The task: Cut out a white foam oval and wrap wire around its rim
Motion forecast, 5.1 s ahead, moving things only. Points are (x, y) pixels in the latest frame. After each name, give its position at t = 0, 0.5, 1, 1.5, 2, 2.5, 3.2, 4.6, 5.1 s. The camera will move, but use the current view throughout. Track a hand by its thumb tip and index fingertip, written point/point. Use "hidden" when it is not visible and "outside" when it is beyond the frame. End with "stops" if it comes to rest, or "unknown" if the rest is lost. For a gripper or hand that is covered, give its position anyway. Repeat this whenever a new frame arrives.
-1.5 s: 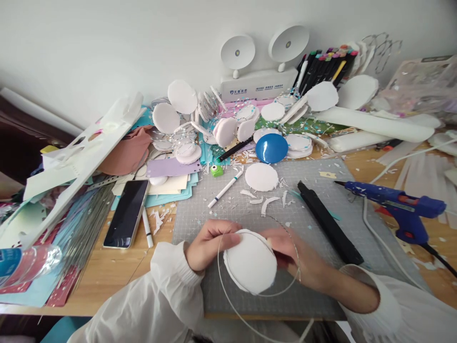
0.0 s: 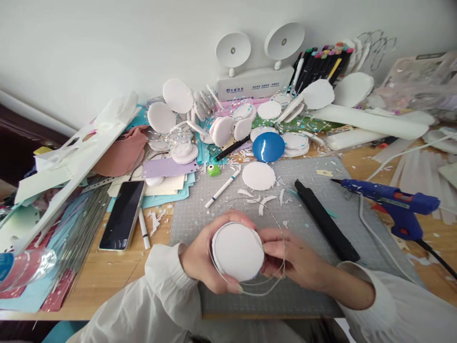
white foam oval: (239, 252) (237, 254) (237, 256) (238, 244) (238, 246) (236, 246) (223, 231) (228, 231) (232, 236)
thin looped wire: (263, 281) (262, 286) (261, 287) (265, 269) (259, 260) (262, 269) (244, 242) (248, 226) (250, 233)
left hand: (237, 306)/(250, 229) (237, 315)/(253, 233) (240, 319)/(253, 237) (238, 306)/(248, 222) (242, 291)/(251, 228) (242, 284)/(250, 227) (237, 271)/(231, 192) (229, 235)/(237, 202) (229, 235)/(244, 202)
right hand: (258, 247)/(258, 263) (255, 248)/(257, 267) (254, 256)/(260, 268) (261, 236)/(267, 260) (261, 231)/(263, 240) (257, 233)/(258, 241) (247, 220)/(248, 234) (258, 222)/(250, 219) (254, 219)/(246, 220)

